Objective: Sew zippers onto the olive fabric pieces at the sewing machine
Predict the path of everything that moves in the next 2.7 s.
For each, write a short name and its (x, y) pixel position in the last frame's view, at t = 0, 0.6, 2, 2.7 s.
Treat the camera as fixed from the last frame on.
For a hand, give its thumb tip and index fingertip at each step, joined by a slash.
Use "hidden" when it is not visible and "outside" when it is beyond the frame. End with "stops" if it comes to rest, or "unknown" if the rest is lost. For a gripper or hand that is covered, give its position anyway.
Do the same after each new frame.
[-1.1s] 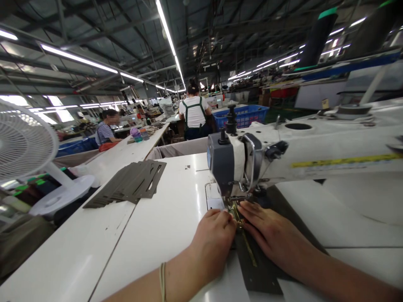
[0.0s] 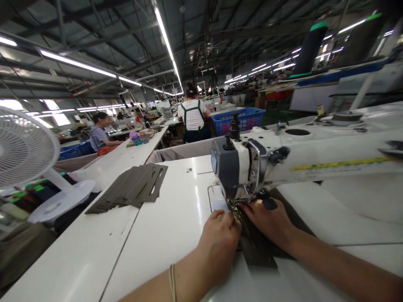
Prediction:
olive fabric panel with zipper and facing: (268, 228) (277, 221) (268, 208) (266, 207)
left hand: (238, 235)/(240, 228) (239, 233)/(243, 228) (235, 227)/(239, 222) (236, 220)/(235, 219)
right hand: (245, 200)/(246, 208) (257, 237)/(242, 220) (254, 226)/(240, 216) (257, 214)/(241, 212)

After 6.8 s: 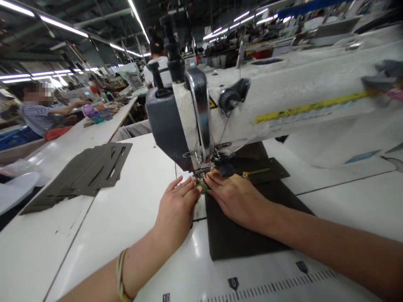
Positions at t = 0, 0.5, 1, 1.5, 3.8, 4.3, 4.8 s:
olive fabric panel with zipper and facing: (255, 210) (252, 205) (248, 201) (249, 201) hidden hidden hidden

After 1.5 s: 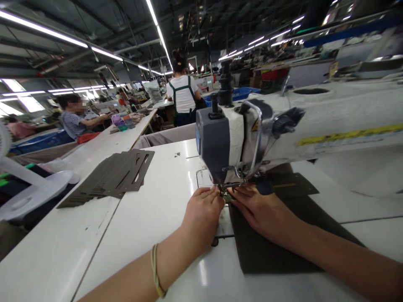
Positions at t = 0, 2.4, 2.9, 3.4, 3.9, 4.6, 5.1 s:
long olive slotted zipper facing: hidden hidden hidden (207, 233) (149, 266) stops

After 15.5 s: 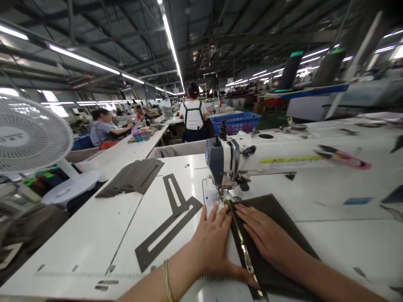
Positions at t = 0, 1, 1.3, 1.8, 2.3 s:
olive fabric panel with gold zipper: (274, 243) (273, 244) (274, 248) (278, 250) (272, 237)
long olive slotted zipper facing: (169, 233) (207, 266) (220, 260) (240, 254) (244, 241)
left hand: (261, 289)/(236, 211) outside/(209, 252) (195, 254)/(211, 237) (225, 228)/(231, 223) (228, 221)/(231, 219)

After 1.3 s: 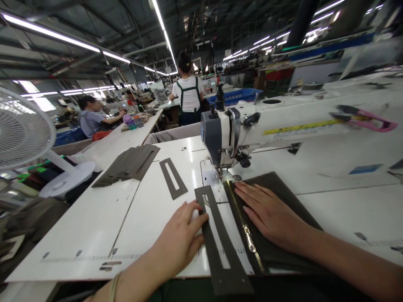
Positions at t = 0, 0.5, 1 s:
olive fabric panel with gold zipper: (274, 222) (278, 224) (272, 212)
long olive slotted zipper facing: (219, 239) (239, 232) (243, 220)
left hand: (194, 234)/(210, 217) (223, 207)/(230, 202) (227, 201)/(230, 198)

